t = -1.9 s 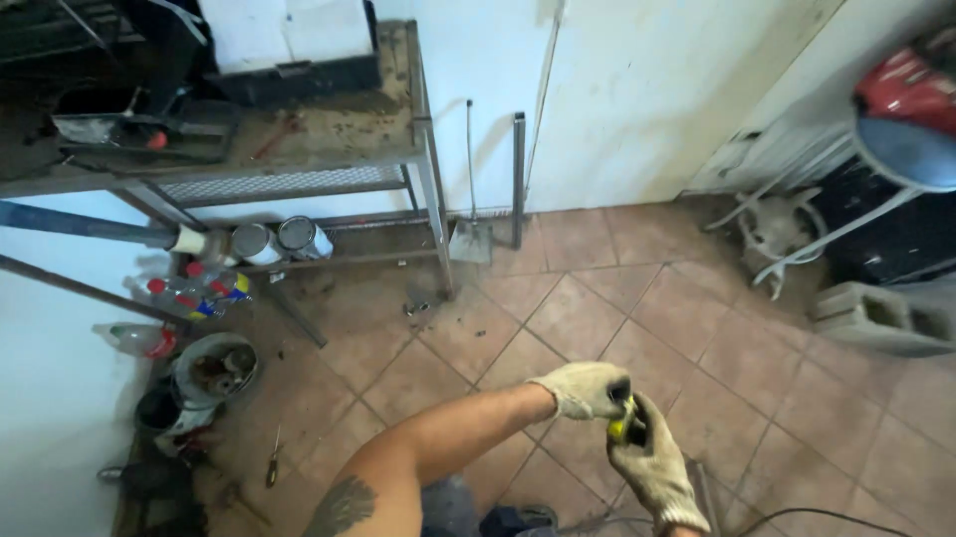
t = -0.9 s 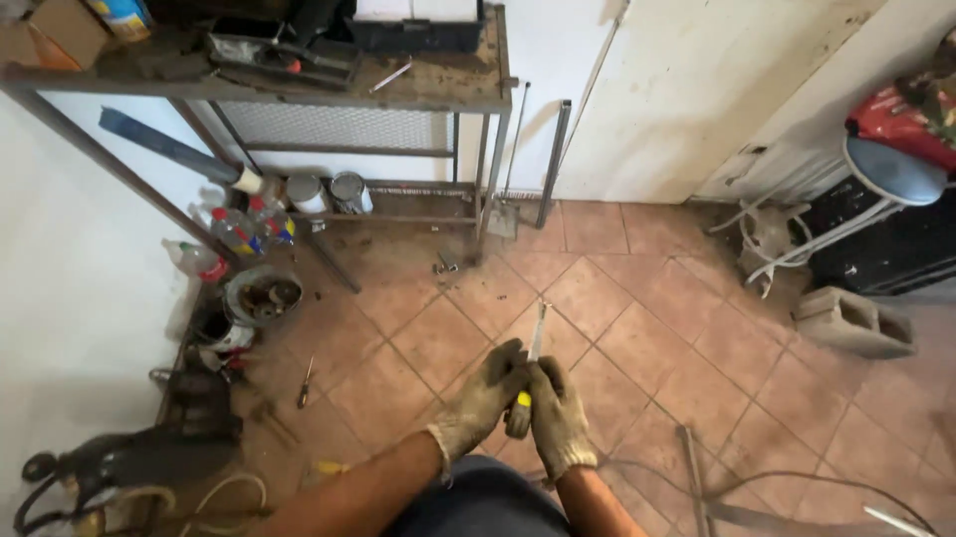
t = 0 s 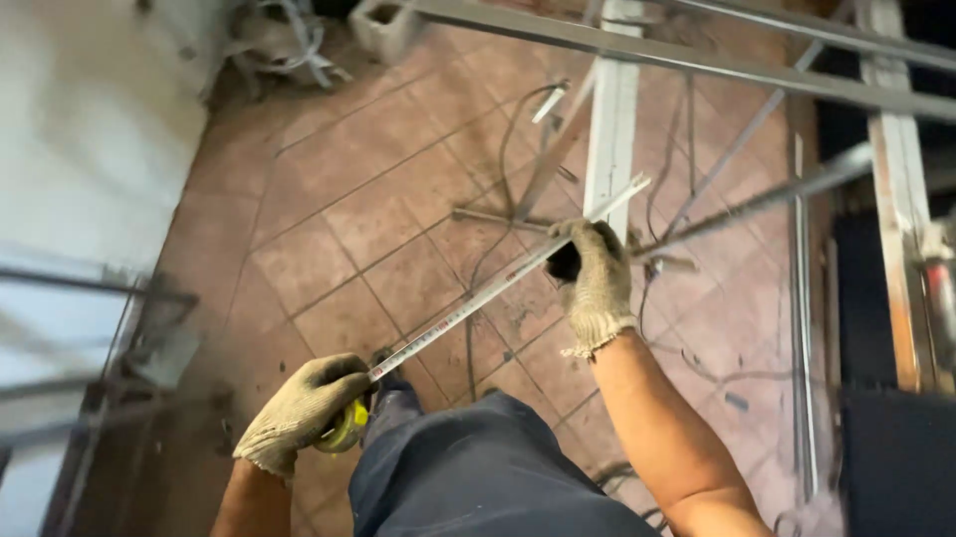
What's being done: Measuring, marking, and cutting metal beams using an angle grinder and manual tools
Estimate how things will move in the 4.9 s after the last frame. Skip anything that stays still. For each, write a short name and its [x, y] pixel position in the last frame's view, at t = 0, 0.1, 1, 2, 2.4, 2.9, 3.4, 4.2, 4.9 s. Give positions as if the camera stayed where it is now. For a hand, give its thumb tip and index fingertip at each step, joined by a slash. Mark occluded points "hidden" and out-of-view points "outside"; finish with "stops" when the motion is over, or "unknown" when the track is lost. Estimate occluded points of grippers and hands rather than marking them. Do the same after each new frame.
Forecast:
yellow tape measure: [344, 422] [335, 365] [479, 94] [455, 13] [476, 11] [461, 21] [439, 31] [458, 19] [474, 22]
left hand: [366, 378]/[366, 399] [356, 327]/[351, 346] [499, 100]/[485, 103] [466, 28]/[472, 32] [502, 17]/[489, 38] [486, 33]/[475, 49] [453, 53]/[443, 65] [462, 41]/[474, 45] [497, 25]/[489, 48]
right hand: [570, 225]/[569, 232] [548, 222]/[536, 232] [582, 66]/[560, 107] [574, 8]/[566, 35] [589, 11]/[567, 33] [585, 22]/[569, 37] [591, 30]/[574, 45] [601, 32]/[590, 44] [580, 22]/[568, 37]

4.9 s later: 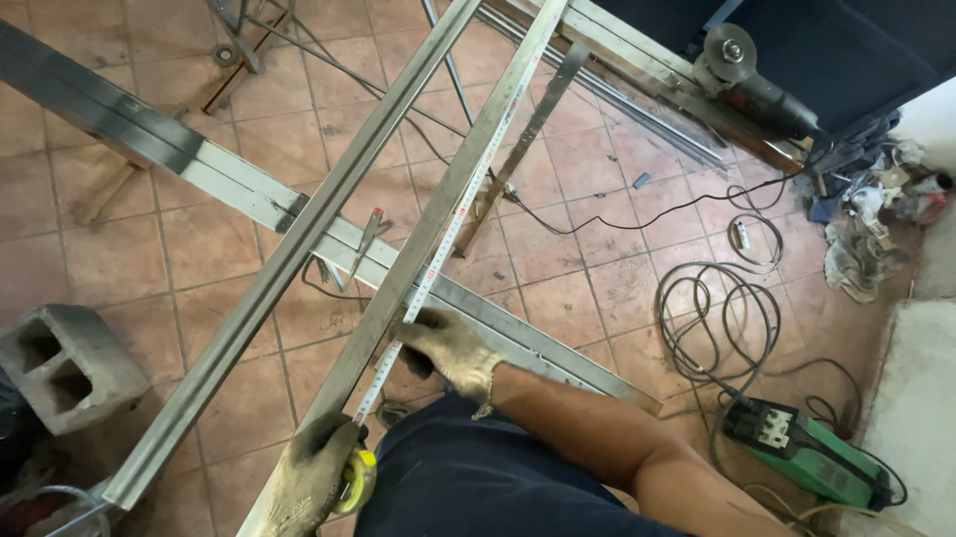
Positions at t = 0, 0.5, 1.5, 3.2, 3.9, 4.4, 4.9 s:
yellow tape measure: [354, 479] [363, 449] [351, 477] [397, 356] [409, 296] [362, 395] outside
left hand: [351, 432]/[370, 441] [361, 400]/[375, 417] [349, 426]/[364, 439] [382, 347]/[384, 349] unknown
right hand: [390, 327]/[400, 346] [378, 364]/[387, 376] [380, 340]/[384, 353] [469, 181]/[463, 194] [467, 165]/[469, 179] [448, 232]/[447, 247] [330, 461]/[330, 455]

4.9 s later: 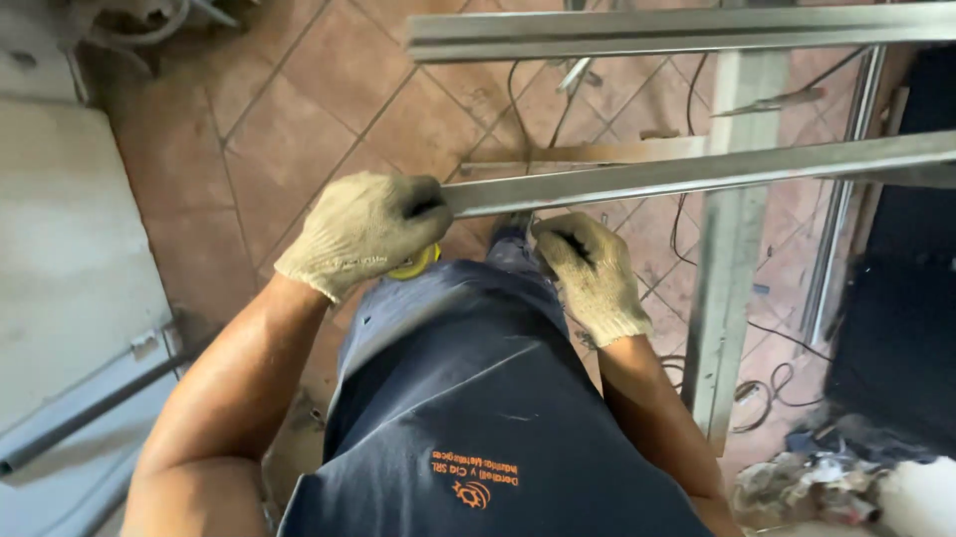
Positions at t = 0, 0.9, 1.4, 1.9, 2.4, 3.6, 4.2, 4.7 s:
yellow tape measure: [412, 260] [385, 247] [387, 246] [382, 247] [396, 275] [644, 226] [676, 179] [696, 166]
left hand: [453, 214]/[437, 214] [401, 201]/[393, 216] [408, 201]/[396, 213] [404, 200]/[390, 218] [439, 246]/[430, 247] [637, 185]/[618, 188] [659, 176]/[667, 155] [711, 122]/[681, 146]
right hand: [539, 233]/[536, 227] [522, 269]/[513, 265] [524, 271]/[513, 266] [520, 270]/[511, 266] [642, 216]/[623, 203] [947, 154]/[917, 165] [934, 93]/[915, 94] [947, 80]/[927, 86]

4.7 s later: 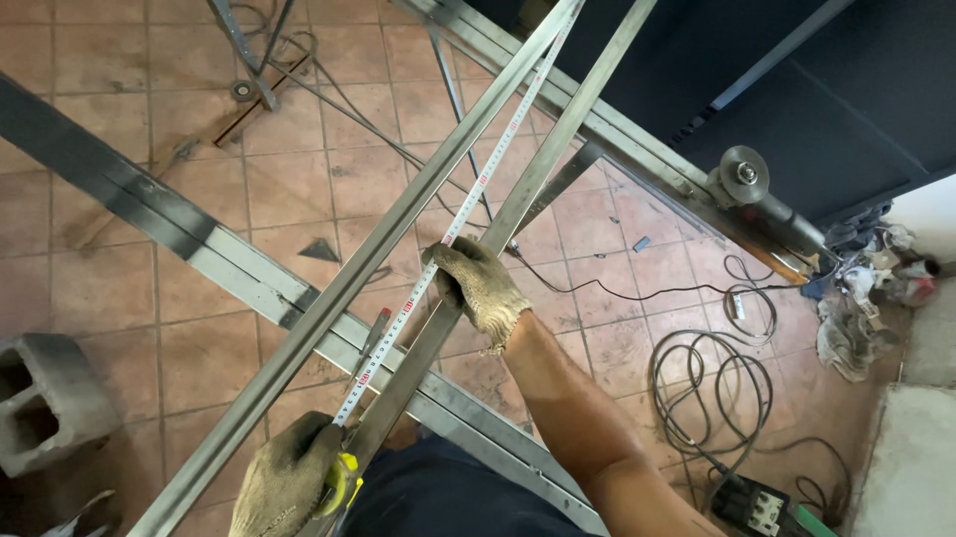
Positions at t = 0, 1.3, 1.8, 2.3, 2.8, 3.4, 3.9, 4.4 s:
yellow tape measure: [339, 482] [335, 469] outside outside outside outside outside outside
left hand: [332, 428]/[338, 452] [332, 419]/[339, 446] [195, 510]/[193, 507] outside outside outside outside outside
right hand: [433, 252]/[428, 265] [433, 249]/[430, 250] [333, 399]/[329, 392] outside outside outside [296, 484]/[305, 476] [354, 373]/[345, 360]

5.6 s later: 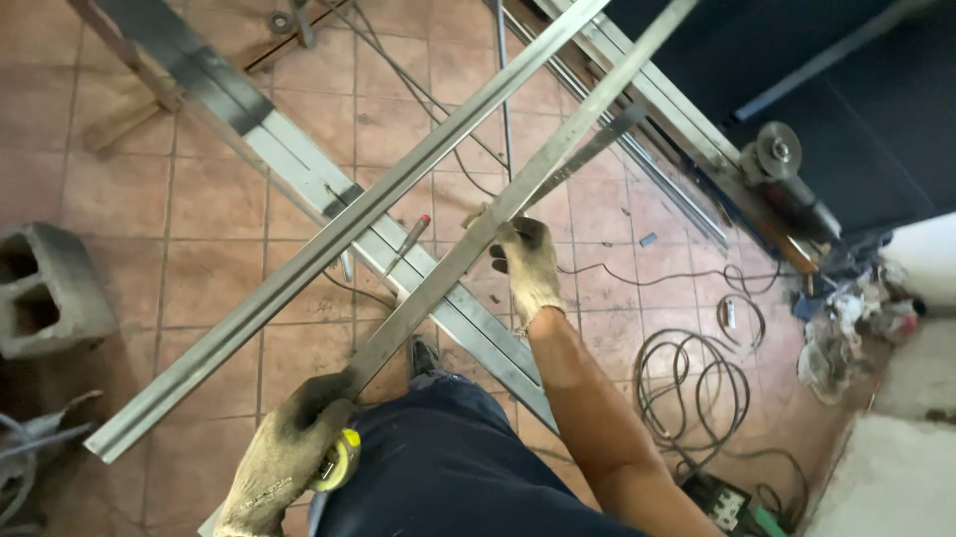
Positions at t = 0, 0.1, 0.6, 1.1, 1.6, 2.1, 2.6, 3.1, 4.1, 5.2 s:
yellow tape measure: [336, 459] [338, 463] [347, 448] [338, 431] [293, 462] [392, 381] [401, 329] [414, 379] [111, 394] outside
flat-faced steel bar: [500, 212] [497, 211] [451, 192] [472, 171] [472, 171] [472, 171] [479, 176] [491, 200] [183, 225] outside
left hand: [342, 403]/[352, 380] [345, 400]/[341, 384] [343, 392]/[344, 380] [324, 383]/[331, 362] [258, 419]/[277, 390] [184, 470]/[217, 493] [210, 466]/[238, 487] [276, 503]/[295, 532] outside outside
right hand: [498, 220]/[511, 220] [495, 218]/[507, 208] [472, 169]/[499, 139] [471, 178]/[490, 145] [314, 396]/[303, 339] [382, 347]/[379, 345] [393, 285]/[400, 310] [401, 321]/[394, 342] [61, 327]/[85, 346] outside

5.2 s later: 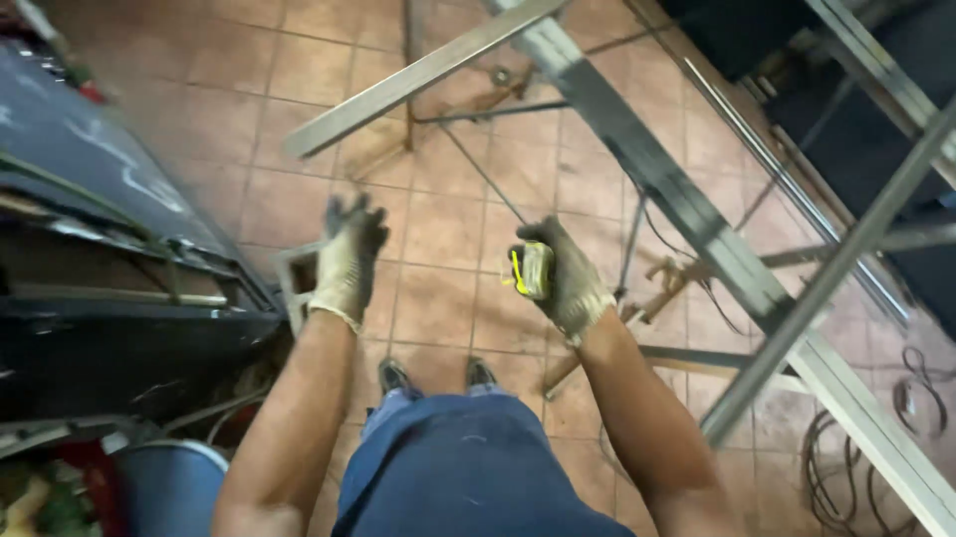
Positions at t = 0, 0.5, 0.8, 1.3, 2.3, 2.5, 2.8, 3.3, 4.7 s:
yellow tape measure: [533, 270] [441, 192] [447, 74] outside outside outside outside outside outside
flat-faced steel bar: [426, 75] [426, 75] outside outside [725, 51] stops
left hand: [376, 207]/[340, 197] [334, 149]/[317, 126] [323, 83]/[308, 71] outside/[255, 4] outside outside outside outside outside
right hand: [536, 219]/[519, 234] [440, 153]/[435, 160] [449, 32]/[448, 61] outside outside outside outside outside outside

